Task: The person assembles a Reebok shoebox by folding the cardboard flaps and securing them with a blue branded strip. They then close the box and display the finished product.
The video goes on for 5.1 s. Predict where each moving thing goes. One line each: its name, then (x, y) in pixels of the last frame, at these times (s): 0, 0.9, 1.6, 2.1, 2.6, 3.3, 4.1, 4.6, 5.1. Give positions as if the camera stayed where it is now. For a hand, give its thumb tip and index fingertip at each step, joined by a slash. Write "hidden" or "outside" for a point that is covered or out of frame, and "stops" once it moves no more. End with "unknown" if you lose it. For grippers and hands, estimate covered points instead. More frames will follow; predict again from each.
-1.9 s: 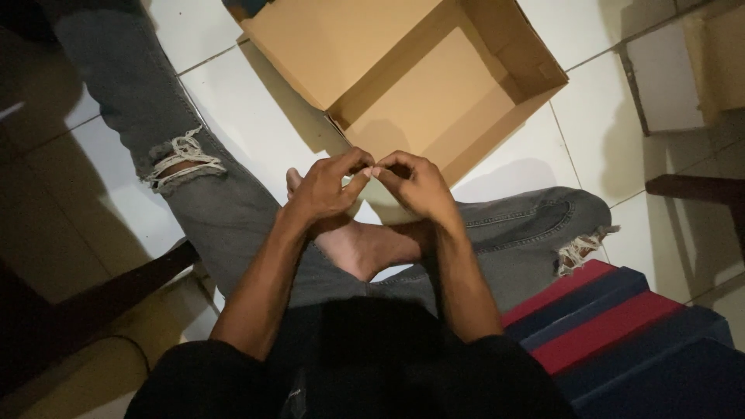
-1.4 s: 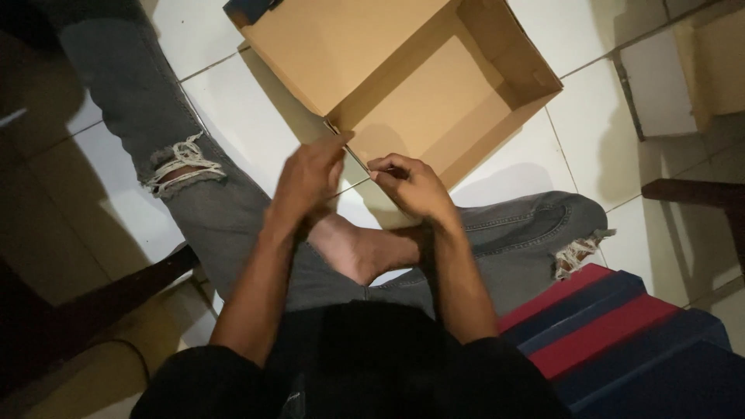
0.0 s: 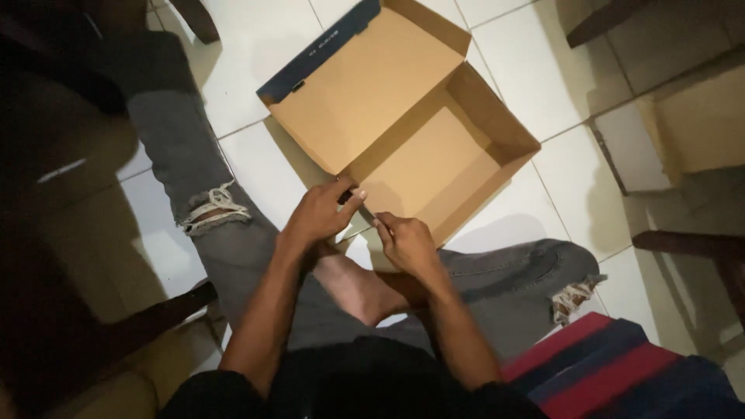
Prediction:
navy and red Reebok shoebox: (405, 126) (395, 134) (404, 131) (427, 93) (435, 87) (427, 99) (431, 101) (436, 100) (437, 101)
left hand: (362, 199)/(359, 188) (298, 161)/(309, 152) (295, 122)/(312, 127) (336, 77)/(341, 67) (339, 73)/(348, 61) (341, 76)/(350, 69) (338, 70)/(340, 59) (339, 86)/(336, 64) (340, 92)/(337, 69)
right hand: (377, 225)/(373, 216) (356, 236)/(350, 225) (470, 140)/(457, 141) (549, 66)/(526, 77) (544, 65)/(528, 72) (518, 86)/(516, 90) (535, 92)/(529, 90) (543, 91)/(537, 91) (545, 89)/(542, 86)

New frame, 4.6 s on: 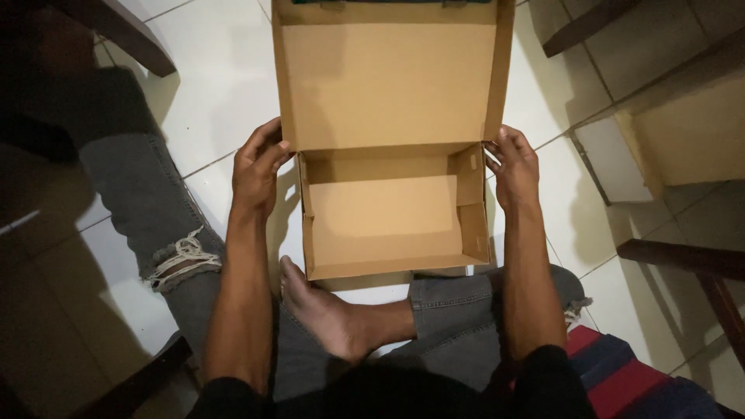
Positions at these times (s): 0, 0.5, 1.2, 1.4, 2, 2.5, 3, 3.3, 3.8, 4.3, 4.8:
navy and red Reebok shoebox: (392, 145) (393, 147) (394, 148) (396, 146) (401, 146) (404, 167) (408, 188) (410, 189) (402, 195) (396, 194) (393, 181)
left hand: (288, 141)/(284, 117) (289, 148)/(285, 122) (292, 153)/(285, 129) (293, 155)/(284, 134) (295, 157)/(285, 141) (292, 159)/(283, 148) (296, 160)/(287, 153) (293, 168)/(291, 154) (288, 177)/(293, 157) (293, 194)/(291, 176) (303, 208)/(293, 182)
right hand: (501, 130)/(496, 127) (502, 129)/(501, 123) (505, 133)/(501, 119) (505, 137)/(500, 119) (503, 148)/(501, 133) (494, 150)/(503, 129) (498, 147)/(496, 132) (497, 145)/(489, 135) (526, 148)/(500, 154) (483, 194)/(492, 184) (479, 176)/(493, 172)

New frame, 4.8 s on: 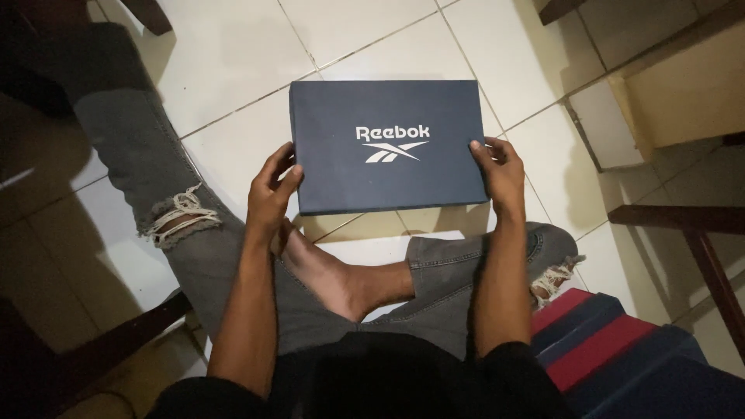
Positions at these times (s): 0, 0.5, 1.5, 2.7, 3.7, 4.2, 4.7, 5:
navy and red Reebok shoebox: (389, 145) (389, 146) (384, 136) (383, 138) (404, 153) (423, 155) (417, 160) (413, 162)
left hand: (301, 167)/(290, 144) (315, 182)/(293, 152) (290, 164)/(288, 144) (287, 153)/(284, 146) (387, 238)/(391, 180) (410, 234)/(419, 186) (404, 247)/(392, 222) (334, 276)/(353, 193)
right hand: (473, 143)/(486, 141) (471, 141)/(481, 142) (460, 142)/(460, 135) (476, 130)/(466, 141) (497, 169)/(506, 110) (487, 150)/(495, 132) stops

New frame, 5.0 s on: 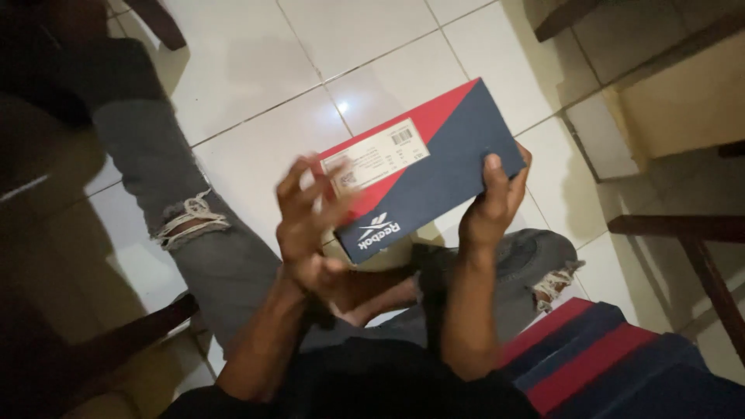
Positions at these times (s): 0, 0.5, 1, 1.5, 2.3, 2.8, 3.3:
navy and red Reebok shoebox: (417, 169) (413, 169) (406, 162) (387, 178) (388, 168) (385, 166) (387, 173)
left hand: (341, 276)/(359, 196) (331, 226)/(309, 158) (390, 172)/(354, 96) (522, 161)/(506, 119) (310, 169)/(271, 129) (314, 199)/(266, 163) (312, 195)/(271, 165)
right hand: (486, 160)/(493, 144) (488, 161)/(492, 150) (533, 150)/(533, 110) (521, 180)/(491, 147) (489, 177)/(499, 159) (474, 175)/(491, 165) (476, 173)/(494, 172)

